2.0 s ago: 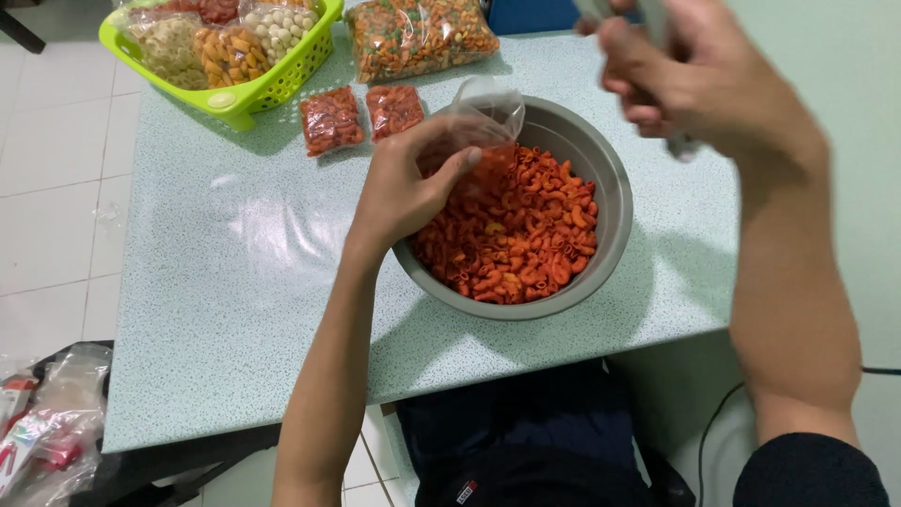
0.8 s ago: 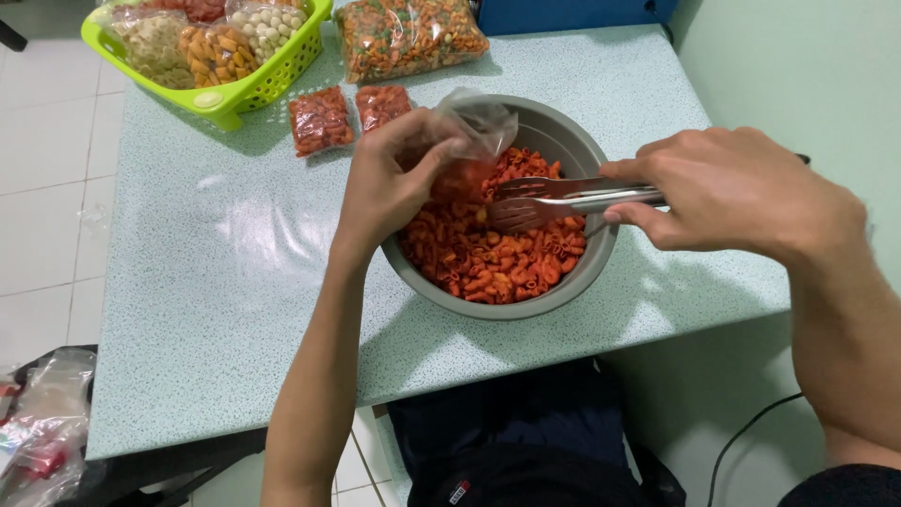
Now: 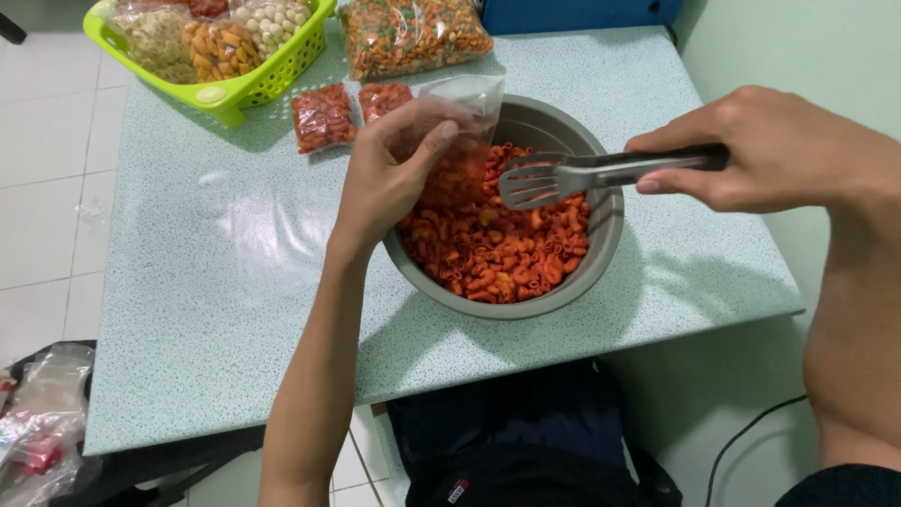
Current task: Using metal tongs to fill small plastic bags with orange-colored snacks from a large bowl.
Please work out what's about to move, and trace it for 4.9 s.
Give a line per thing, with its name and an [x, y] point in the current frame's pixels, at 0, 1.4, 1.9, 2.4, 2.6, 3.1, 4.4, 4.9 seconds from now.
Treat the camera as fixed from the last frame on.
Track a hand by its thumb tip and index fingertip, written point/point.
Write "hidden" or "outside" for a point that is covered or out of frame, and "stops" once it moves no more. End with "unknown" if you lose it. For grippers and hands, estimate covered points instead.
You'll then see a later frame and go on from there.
metal tongs: [641, 166] [601, 71] [644, 139] [638, 184] stops
small clear open plastic bag of orange snacks: [459, 138] [461, 143] [453, 143] [444, 145] [440, 141] [447, 101] [423, 79] [435, 71]
left hand: [458, 128]/[472, 121] [468, 143]/[466, 116] [452, 128]/[460, 114] [440, 125]/[454, 113] [444, 127]/[452, 115] [471, 153]/[465, 123] [463, 150]/[442, 98] [437, 118]/[434, 100]
right hand: [648, 188]/[630, 155] [623, 103]/[614, 48] [661, 161]/[661, 123] [538, 207]/[538, 109] [453, 155]/[463, 106] [463, 56]/[481, 62] [473, 101]/[474, 89] [452, 114]/[457, 101]

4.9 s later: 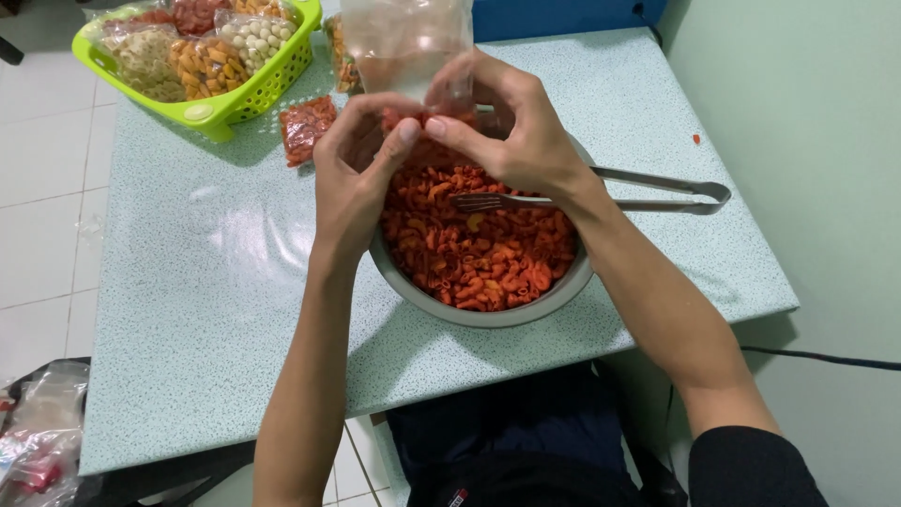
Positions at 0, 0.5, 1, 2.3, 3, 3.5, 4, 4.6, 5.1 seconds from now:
metal tongs: [612, 192] [612, 192] [612, 192] [612, 192] [612, 192] [599, 181] [580, 187] [589, 176] [679, 80]
small clear open plastic bag of orange snacks: [415, 82] [413, 103] [412, 99] [454, 125] [456, 123] [415, 86] [420, 96] [426, 112] [449, 121]
left hand: [419, 128]/[416, 110] [407, 132]/[418, 116] [418, 131]/[418, 101] [471, 183]/[437, 95] [456, 163]/[444, 130] [437, 137]/[420, 94] [421, 127]/[428, 124] [426, 131]/[428, 129] [438, 139]/[445, 130]
right hand: [434, 123]/[438, 110] [436, 117]/[445, 107] [443, 114]/[446, 109] [447, 63]/[450, 70] [468, 152]/[458, 93] [569, 212]/[563, 157] [559, 204]/[541, 172] [566, 184]/[546, 168] [685, 89]/[676, 58]

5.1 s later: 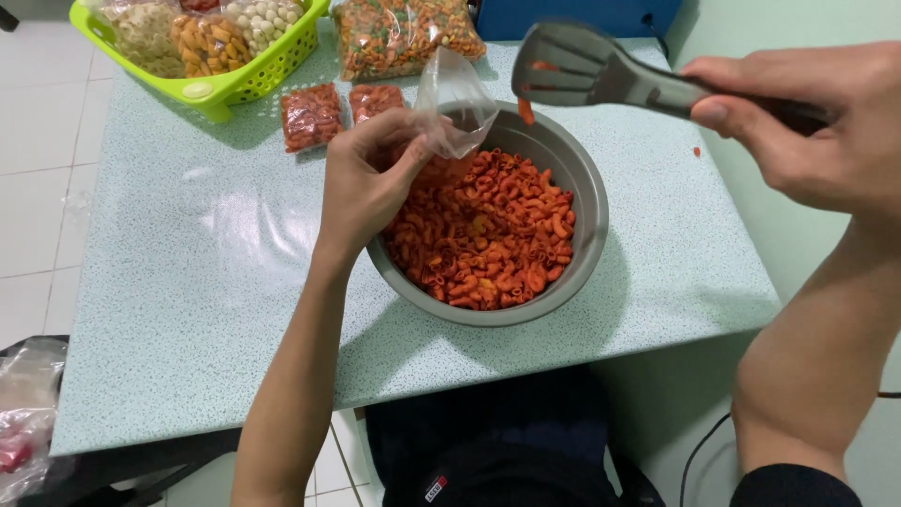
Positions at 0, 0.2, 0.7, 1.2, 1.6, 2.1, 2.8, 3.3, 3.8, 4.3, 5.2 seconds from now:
metal tongs: [683, 94] [648, 76] [645, 70] [594, 217] [589, 217] [603, 184] [630, 102] [681, 133] [596, 215] [611, 208] [603, 97]
small clear open plastic bag of orange snacks: [450, 120] [457, 124] [451, 126] [445, 130] [449, 133] [449, 136] [462, 148] [445, 129] [439, 130] [438, 135] [448, 142]
left hand: [438, 138]/[446, 128] [437, 139]/[447, 129] [435, 137]/[444, 123] [424, 129]/[441, 130] [430, 132]/[444, 136] [431, 134]/[441, 123] [440, 142]/[448, 136] [420, 127]/[436, 116] [422, 126]/[432, 111] [421, 129]/[435, 121] [439, 139]/[441, 121]
right hand: [688, 103]/[681, 72] [656, 82]/[655, 52] [664, 95]/[665, 26] [575, 235]/[569, 188] [570, 230]/[561, 192] [616, 205]/[600, 172] [636, 120]/[638, 77] [687, 163]/[686, 110] [571, 235]/[574, 185] [584, 222]/[578, 195] [611, 116]/[616, 74]

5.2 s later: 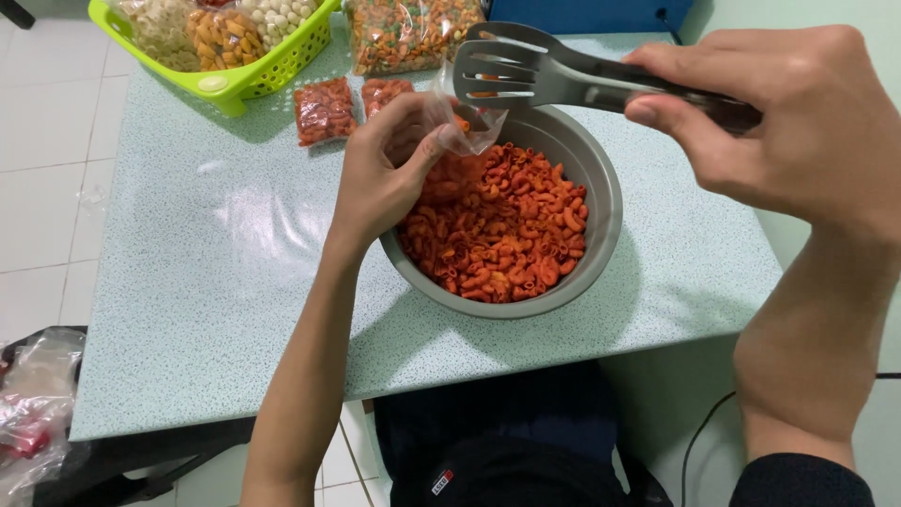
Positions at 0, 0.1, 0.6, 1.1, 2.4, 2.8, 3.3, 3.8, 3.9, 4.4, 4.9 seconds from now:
metal tongs: [619, 87] [600, 87] [645, 155] [632, 178] stops
small clear open plastic bag of orange snacks: [462, 134] [461, 142] [454, 129] [442, 136] [434, 111] [435, 125] [431, 126] [433, 110] [444, 121] [450, 142] [457, 151]
left hand: [453, 130]/[454, 113] [450, 130]/[455, 118] [440, 125]/[452, 116] [423, 112]/[448, 127] [463, 168]/[445, 123] [464, 168]/[452, 134] [457, 155]/[444, 119] [468, 165]/[451, 118] [470, 169]/[450, 120] [473, 176]/[460, 130] [474, 174]/[464, 136]
right hand: [627, 107]/[632, 64] [613, 111]/[618, 62] [653, 169]/[655, 134] [517, 213]/[524, 97] [457, 129]/[459, 123] [449, 139]/[466, 141] [461, 120]/[467, 125] [485, 131]/[519, 37] [470, 135]/[476, 75] [475, 132]/[472, 82] [464, 143]/[469, 129]

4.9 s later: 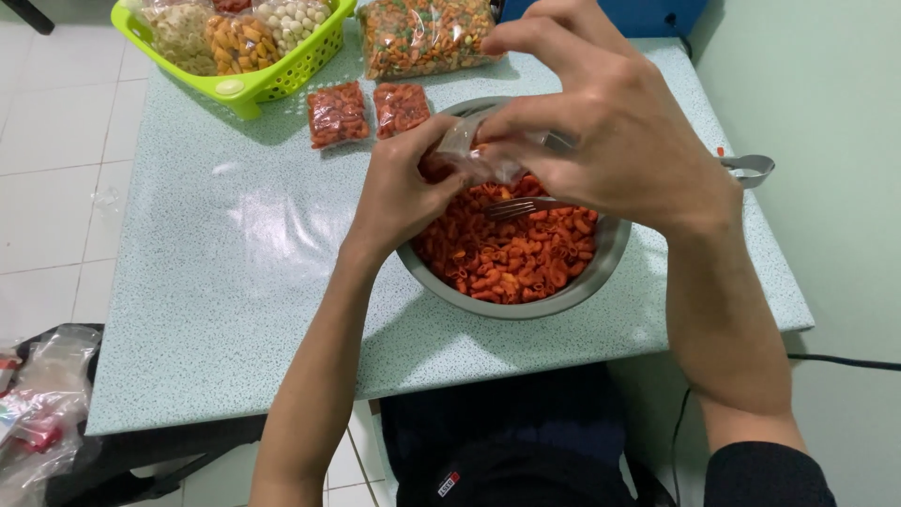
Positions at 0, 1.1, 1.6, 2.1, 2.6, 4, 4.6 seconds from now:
metal tongs: [549, 201] [620, 175] [606, 185] [636, 178] [711, 103] [617, 201] [616, 187]
small clear open plastic bag of orange snacks: [472, 152] [425, 103] [435, 109] [454, 113] [458, 115] [438, 96] [438, 115]
left hand: [486, 175]/[478, 138] [474, 154]/[452, 122] [478, 157]/[455, 123] [486, 165]/[463, 128] [487, 168]/[470, 131] [484, 158]/[455, 119] [478, 154]/[444, 132]
right hand: [479, 143]/[485, 129] [583, 197]/[581, 149] [571, 206]/[566, 168] [597, 190]/[589, 163] [700, 119]/[693, 74] [579, 221]/[576, 192] [576, 216]/[583, 186]

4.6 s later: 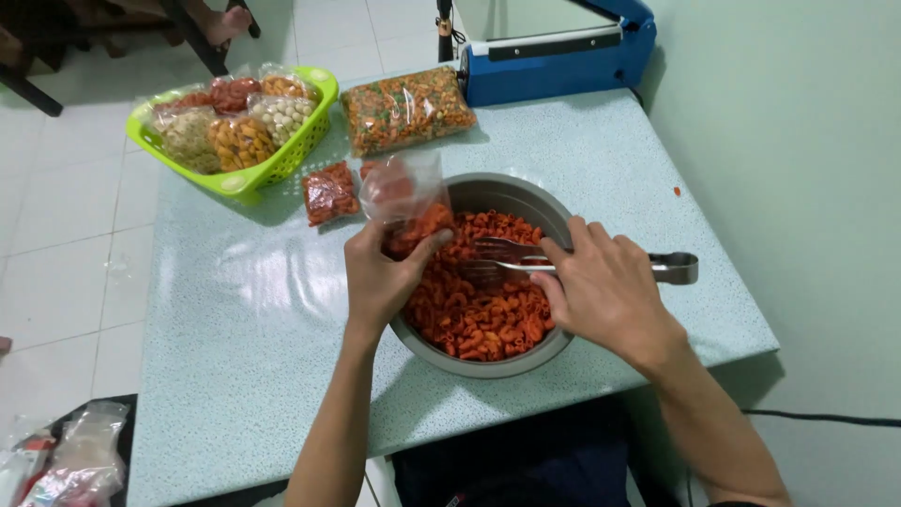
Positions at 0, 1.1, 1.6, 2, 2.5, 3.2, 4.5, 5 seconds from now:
metal tongs: [563, 261] [569, 268] [568, 289] [617, 312] [588, 249] [619, 238] [647, 148] [588, 233]
small clear open plastic bag of orange snacks: [411, 204] [416, 210] [416, 198] [430, 198] [444, 207] [437, 211] [449, 224] [437, 214]
left hand: [448, 233]/[418, 217] [446, 240]/[423, 205] [445, 235]/[424, 198] [453, 247]/[443, 211] [457, 258]/[445, 222] [456, 268]/[451, 231] [458, 276]/[452, 236] [457, 266]/[448, 227]
right hand: [539, 277]/[544, 248] [613, 315]/[705, 271] [583, 313]/[602, 284] [628, 331]/[662, 306] [593, 254]/[619, 233] [636, 229]/[655, 225] [745, 123]/[738, 114] [597, 230]/[616, 207]

